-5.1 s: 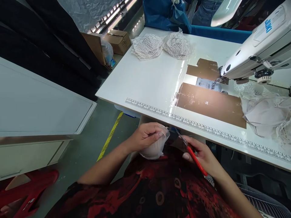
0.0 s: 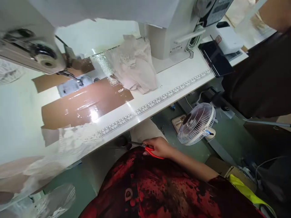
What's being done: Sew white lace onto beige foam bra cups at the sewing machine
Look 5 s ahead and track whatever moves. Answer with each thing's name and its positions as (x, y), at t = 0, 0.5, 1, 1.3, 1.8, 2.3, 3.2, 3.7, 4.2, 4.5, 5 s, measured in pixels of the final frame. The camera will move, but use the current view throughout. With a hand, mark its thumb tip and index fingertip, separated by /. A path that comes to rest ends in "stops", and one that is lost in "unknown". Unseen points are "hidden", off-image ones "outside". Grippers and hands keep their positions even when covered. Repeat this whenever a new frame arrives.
red and yellow handled scissors: (148, 149) (151, 147) (120, 166) (65, 202) (62, 208) outside outside outside outside outside (54, 214)
right hand: (143, 155)/(143, 148) (145, 153)/(143, 146) (111, 185)/(110, 171) outside/(58, 198) outside/(60, 207) outside outside outside/(47, 217) outside outside outside/(53, 213)

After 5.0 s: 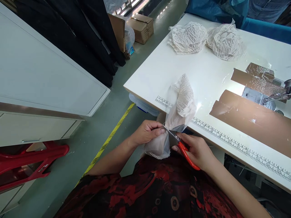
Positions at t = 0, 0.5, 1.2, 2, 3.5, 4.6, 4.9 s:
red and yellow handled scissors: (181, 145) (182, 145) (189, 143) (191, 142) (215, 148) outside outside
beige bra cup with white lace: (157, 145) (157, 144) (158, 144) (157, 147) (185, 154) (212, 149) (218, 167)
beige bra cup with white lace: (182, 102) (182, 102) (182, 102) (182, 102) (194, 118) (231, 119) (253, 158)
left hand: (167, 131)/(167, 134) (166, 130)/(168, 134) (165, 125)/(168, 130) (167, 135)/(166, 132) (188, 146)/(191, 146) (216, 138)/(212, 138) (251, 164)/(239, 164)
right hand: (174, 148)/(174, 140) (173, 149)/(174, 143) (181, 145)/(179, 138) (182, 143)/(179, 133) (197, 146)/(197, 141) (255, 138)/(268, 120) (267, 170)/(259, 141)

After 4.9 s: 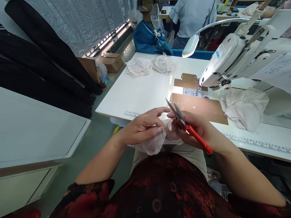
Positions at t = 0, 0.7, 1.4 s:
red and yellow handled scissors: (189, 127) (192, 130) (184, 147)
beige bra cup with white lace: (151, 142) (156, 147) (154, 146)
left hand: (164, 132)/(165, 136) (165, 136)/(168, 140) (161, 139)/(169, 140)
right hand: (178, 133)/(167, 119) (184, 140)/(179, 119) (176, 157)/(172, 139)

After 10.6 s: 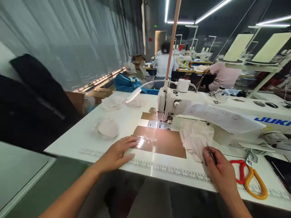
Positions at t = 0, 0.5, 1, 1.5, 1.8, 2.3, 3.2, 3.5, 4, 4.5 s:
beige bra cup with white lace: (108, 128) (102, 132) (99, 132) (94, 131) (88, 126) (88, 107) (99, 129) (107, 152) hidden (113, 164)
dark metal thread snips: (211, 154) (205, 160) (203, 169) (190, 153) (190, 157) (189, 156) (187, 153) stops
left hand: (133, 154)/(138, 145) (113, 136)/(112, 128) (106, 134)/(112, 128) (107, 134)/(110, 125) (100, 124)/(101, 129) (89, 112)/(94, 113) (97, 113)/(102, 121) (115, 131)/(122, 135) (107, 138)/(111, 128) (114, 158)/(120, 158)
right hand: (206, 154)/(206, 150) (200, 163)/(198, 153) (199, 166)/(196, 156) (187, 154)/(186, 145) (186, 158)/(190, 150) unknown

